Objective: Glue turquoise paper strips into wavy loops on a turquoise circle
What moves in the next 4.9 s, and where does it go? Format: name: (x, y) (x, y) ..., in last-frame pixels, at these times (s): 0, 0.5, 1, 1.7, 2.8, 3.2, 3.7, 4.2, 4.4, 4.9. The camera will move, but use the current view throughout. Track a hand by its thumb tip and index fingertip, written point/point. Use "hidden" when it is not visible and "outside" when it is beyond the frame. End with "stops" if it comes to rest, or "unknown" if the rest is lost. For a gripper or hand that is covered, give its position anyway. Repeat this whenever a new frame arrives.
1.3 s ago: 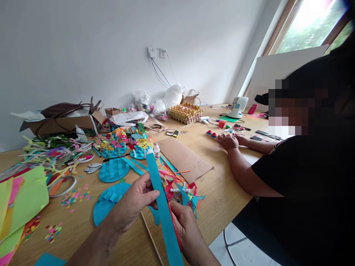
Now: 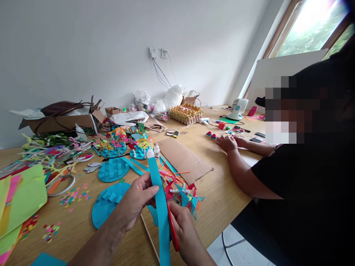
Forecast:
turquoise paper strip: (162, 208) (157, 197) (150, 196) (150, 190) (150, 201) (152, 203) (152, 203) (156, 206) (156, 205) (158, 208)
red-handled scissors: (171, 223) (174, 208) (165, 213) (173, 209) (169, 225) (168, 226) (168, 225) (168, 224) stops
left hand: (163, 186)/(165, 178) (156, 182)/(157, 177) (156, 201)/(157, 197) (157, 193)/(155, 192) (156, 195)/(155, 195) (155, 196)/(156, 191) (157, 195)/(156, 195) (161, 199)/(159, 201) (161, 198)/(160, 200) (164, 203)/(161, 205)
right hand: (161, 206)/(167, 224) (162, 216)/(166, 213) (161, 218)/(158, 224) (158, 211)/(165, 215) (156, 213)/(158, 234) (153, 215)/(152, 232) (155, 213)/(147, 226) (156, 216)/(147, 225) stops

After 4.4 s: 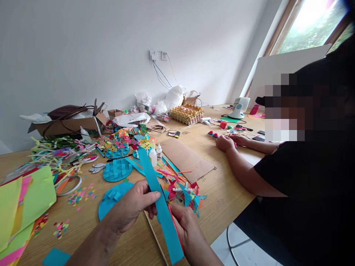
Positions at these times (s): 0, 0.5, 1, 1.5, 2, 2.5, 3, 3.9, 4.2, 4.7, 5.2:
turquoise paper strip: (160, 201) (162, 204) (162, 204) (160, 205) (38, 204) (5, 263) (72, 216) (65, 233) (58, 239) (84, 231) (98, 223)
red-handled scissors: (172, 219) (172, 218) (176, 223) (174, 217) (129, 265) outside outside stops
thin wooden stick: (156, 239) (156, 239) (156, 239) (156, 239) (156, 239) (156, 239) (156, 239) (156, 239) (131, 233) (122, 224) (68, 244)
left hand: (165, 195)/(163, 196) (167, 199)/(165, 201) (169, 199)/(164, 205) (167, 200)/(162, 209) (61, 207)/(55, 208) (14, 256)/(22, 251) (78, 213)/(76, 211) (71, 230)/(67, 230) (64, 237)/(61, 234) (92, 227)/(92, 232) (109, 222)/(114, 225)
right hand: (160, 212)/(154, 221) (161, 210)/(153, 221) (163, 208)/(152, 223) (165, 208)/(161, 229) outside/(135, 264) outside (133, 225)/(140, 209) (141, 207)/(140, 196) (153, 221)/(153, 224) (154, 218)/(156, 221) (127, 225)/(117, 217)

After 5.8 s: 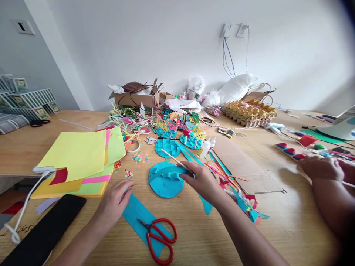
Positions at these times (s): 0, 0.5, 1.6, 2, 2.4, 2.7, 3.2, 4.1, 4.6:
turquoise paper strip: (164, 171) (163, 171) (164, 171) (164, 171) (164, 172) (165, 173) (166, 175) (166, 179) (166, 179)
thin wooden stick: (185, 167) (181, 167) (180, 169) (182, 170) (182, 171) (183, 174) (183, 177) (184, 182) (183, 184)
left hand: (130, 189)/(136, 185) (136, 186)/(145, 181) (138, 185)/(146, 178) (139, 185)/(148, 177) (139, 185)/(148, 177) (140, 187)/(151, 179) (139, 189)/(151, 179) (140, 189)/(151, 177) (142, 188)/(152, 176)
right hand: (181, 175)/(176, 168) (178, 176)/(173, 168) (176, 175)/(171, 168) (176, 176)/(172, 168) (176, 177)/(172, 170) (179, 179)/(174, 172) (180, 182)/(176, 175) (181, 190)/(177, 183) (179, 191)/(175, 184)

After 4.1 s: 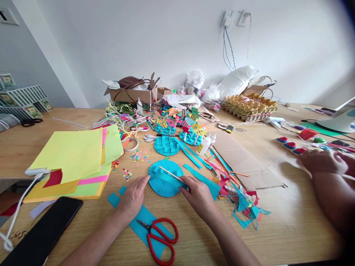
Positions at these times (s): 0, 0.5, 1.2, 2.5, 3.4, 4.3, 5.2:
thin wooden stick: (185, 183) (184, 185) (181, 190) (194, 187) (194, 185) (189, 186) (190, 190)
left hand: (139, 189)/(150, 176) (141, 188)/(151, 175) (152, 187)/(155, 173) (168, 194)/(175, 183) (175, 194)/(177, 183) stops
right hand: (182, 188)/(177, 181) (180, 190)/(175, 183) (176, 192)/(173, 184) (188, 191)/(187, 192) (190, 188)/(187, 192) (185, 189)/(181, 191) (186, 190)/(180, 192)

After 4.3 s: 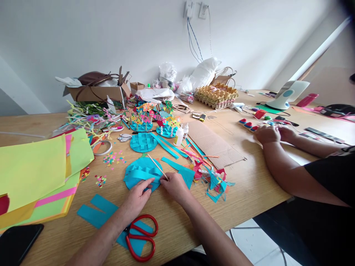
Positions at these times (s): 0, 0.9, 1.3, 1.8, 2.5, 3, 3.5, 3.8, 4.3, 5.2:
turquoise paper strip: (145, 175) (144, 176) (145, 176) (144, 177) (144, 177) (147, 171) stops
thin wooden stick: (166, 177) (167, 181) (165, 181) (175, 181) (155, 209) (163, 204) (148, 200) stops
left hand: (150, 189)/(156, 180) (150, 189)/(156, 180) (151, 190)/(157, 180) (124, 196)/(133, 195) (112, 186)/(127, 172) (114, 194)/(132, 180) (125, 191)/(137, 181) stops
right hand: (163, 181)/(159, 184) (164, 182)/(159, 185) (163, 183)/(157, 186) (170, 182)/(167, 188) (158, 212)/(144, 203) (167, 204)/(154, 196) (155, 197)/(144, 188) stops

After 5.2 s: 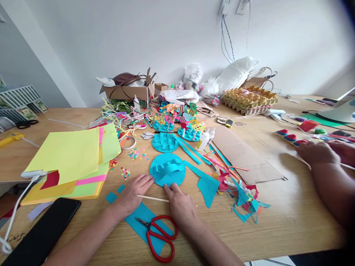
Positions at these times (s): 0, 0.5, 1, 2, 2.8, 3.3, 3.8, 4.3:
thin wooden stick: (168, 201) (190, 190) (186, 188) (183, 194) stops
left hand: (146, 188)/(156, 180) (148, 181)/(156, 172) (167, 175)/(170, 167) (164, 175)/(171, 172) (165, 176)/(171, 174) (166, 177)/(172, 174) (166, 176)/(172, 173) (160, 178)/(170, 172)
right hand: (174, 197)/(163, 188) (191, 192)/(181, 187) (191, 199)/(181, 184) (187, 202)/(179, 188) (187, 205)/(178, 190) stops

